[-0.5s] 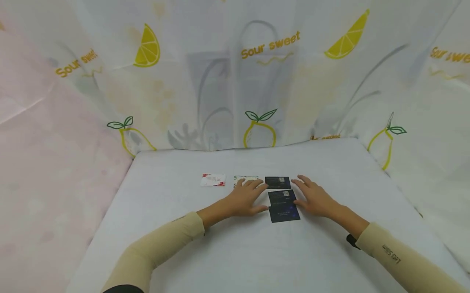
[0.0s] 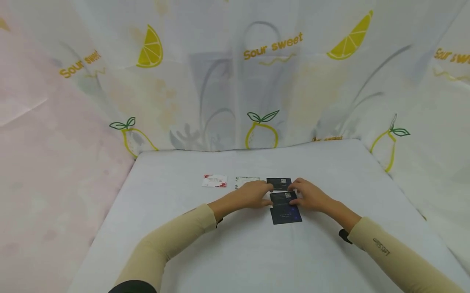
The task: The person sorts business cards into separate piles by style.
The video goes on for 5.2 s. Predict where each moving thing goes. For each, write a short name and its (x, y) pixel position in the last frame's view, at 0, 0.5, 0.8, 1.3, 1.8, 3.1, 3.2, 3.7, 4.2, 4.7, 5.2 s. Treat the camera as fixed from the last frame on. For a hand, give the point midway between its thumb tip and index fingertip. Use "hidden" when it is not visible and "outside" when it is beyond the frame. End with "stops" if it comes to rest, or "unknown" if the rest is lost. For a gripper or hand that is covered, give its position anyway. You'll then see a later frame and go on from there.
black business card with QR code: (283, 198) (283, 198) (283, 198) (284, 198) (283, 190) (280, 183) stops
left hand: (269, 199) (273, 197) (272, 197) (272, 197) (273, 193) (270, 185) (270, 185) (270, 187) (270, 184) (268, 185) (275, 177)
right hand: (286, 198) (285, 198) (285, 198) (286, 192) (286, 185) (282, 184) stops

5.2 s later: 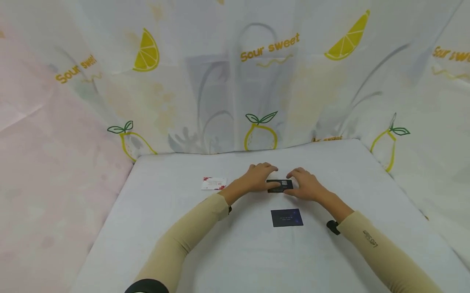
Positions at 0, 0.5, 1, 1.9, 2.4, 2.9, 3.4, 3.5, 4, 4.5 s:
dark blue business card: (287, 217) (287, 217) (287, 217) (286, 217) (284, 210) (282, 205) (281, 186) stops
right hand: (282, 184) (291, 192) (291, 205) (289, 220) (286, 206) (284, 201) (281, 190) stops

